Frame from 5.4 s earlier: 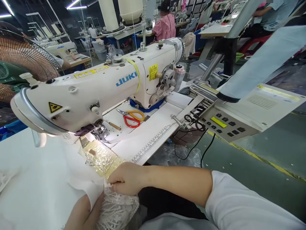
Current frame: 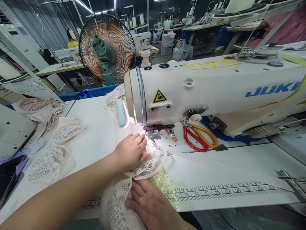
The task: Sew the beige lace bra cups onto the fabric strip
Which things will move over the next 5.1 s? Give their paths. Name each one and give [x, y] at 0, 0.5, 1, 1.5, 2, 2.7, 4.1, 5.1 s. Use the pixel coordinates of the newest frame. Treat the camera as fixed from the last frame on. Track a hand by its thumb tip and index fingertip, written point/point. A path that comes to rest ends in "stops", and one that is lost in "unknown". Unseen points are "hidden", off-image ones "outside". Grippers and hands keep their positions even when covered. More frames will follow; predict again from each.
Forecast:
beige lace bra piece: [133, 178] [129, 171] [123, 176] [119, 177] [118, 169] [117, 161] [133, 162] [134, 166]
left hand: [148, 154]/[146, 140] [144, 152]/[143, 134] [142, 168]/[146, 168] [146, 169]/[153, 158] [143, 153]/[150, 148] [139, 141]/[144, 135] [134, 143]/[133, 143] [139, 151]/[133, 150]
right hand: [141, 202]/[131, 177] [144, 198]/[134, 177] [163, 155]/[160, 161] [160, 159]/[157, 163] [161, 160]/[154, 158] [161, 160]/[153, 158] [147, 173]/[156, 184] [148, 174]/[158, 185]

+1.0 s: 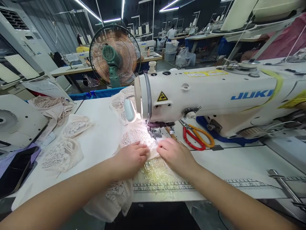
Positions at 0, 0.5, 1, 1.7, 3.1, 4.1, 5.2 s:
beige lace bra piece: [127, 167] [123, 168] [122, 162] [122, 155] [137, 156] [137, 160] [138, 163]
left hand: [144, 161]/[148, 162] [148, 162]/[154, 153] [146, 148]/[152, 145] [142, 138]/[147, 133] [138, 140]/[136, 139] [142, 146]/[136, 146] [148, 153]/[148, 141]
right hand: [164, 151]/[161, 156] [161, 155]/[158, 159] [162, 155]/[155, 154] [162, 156]/[154, 153] [149, 165]/[157, 176] [150, 166]/[158, 176] [151, 166]/[160, 176]

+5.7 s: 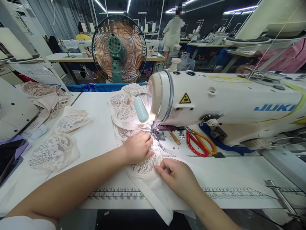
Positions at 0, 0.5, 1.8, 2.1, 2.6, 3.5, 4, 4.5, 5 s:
beige lace bra piece: [141, 163] [143, 162] [149, 141] [148, 137] [147, 133] [156, 133] [150, 133] [149, 126] [145, 123]
left hand: [152, 153]/[151, 142] [152, 151]/[151, 139] [139, 153]/[138, 131] [137, 146]/[139, 125] [137, 138]/[139, 123] [142, 133]/[142, 128] [157, 184]/[153, 173] [149, 167]/[151, 162] [145, 148]/[148, 149]
right hand: [157, 166]/[166, 176] [157, 163]/[166, 173] [161, 156]/[155, 150] [156, 154]/[153, 142] [155, 155]/[153, 142] [170, 172]/[163, 166] [173, 177]/[168, 179] [168, 171]/[164, 171] [162, 162]/[155, 153]

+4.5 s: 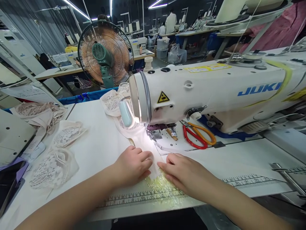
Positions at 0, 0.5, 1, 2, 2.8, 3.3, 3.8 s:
beige lace bra piece: [134, 131] [132, 128] [126, 125] [120, 119] [110, 108] [105, 103] [105, 103]
beige lace bra piece: [56, 158] [56, 158] [56, 158] [56, 158] [56, 158] [45, 169] [88, 189]
left hand: [148, 170]/[149, 164] [141, 151]/[145, 152] [146, 155]/[150, 149] [141, 145]/[146, 142] [137, 126]/[136, 123] [86, 147]/[85, 143] [62, 175]/[55, 184]
right hand: [167, 171]/[164, 172] [160, 162]/[154, 154] [158, 161]/[153, 147] [152, 156]/[151, 142] [156, 159]/[153, 152] [152, 160]/[150, 155] [146, 192]/[142, 174]

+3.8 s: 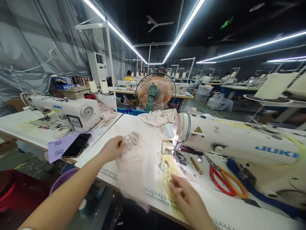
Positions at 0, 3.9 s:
beige lace bra piece: [131, 163] [159, 206]
left hand: [124, 146]/[121, 148] [168, 195]/[162, 193]
right hand: [172, 183]/[168, 176] [182, 201]/[186, 210]

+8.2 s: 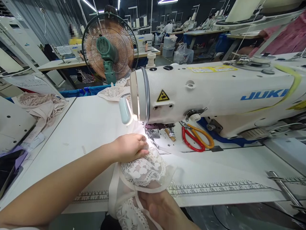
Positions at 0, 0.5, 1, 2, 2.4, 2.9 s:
beige lace bra piece: [139, 182] [136, 180] [134, 172] [127, 180] [120, 171] [120, 163]
left hand: [147, 153]/[145, 151] [149, 153]/[146, 150] [147, 149]/[143, 139] [147, 174]/[151, 162] [143, 163]/[151, 157] [141, 147]/[148, 144]
right hand: [152, 186]/[128, 180] [142, 191]/[129, 168] [138, 184]/[129, 155] [159, 161]/[160, 168] [160, 160]/[154, 160] [160, 159]/[153, 157]

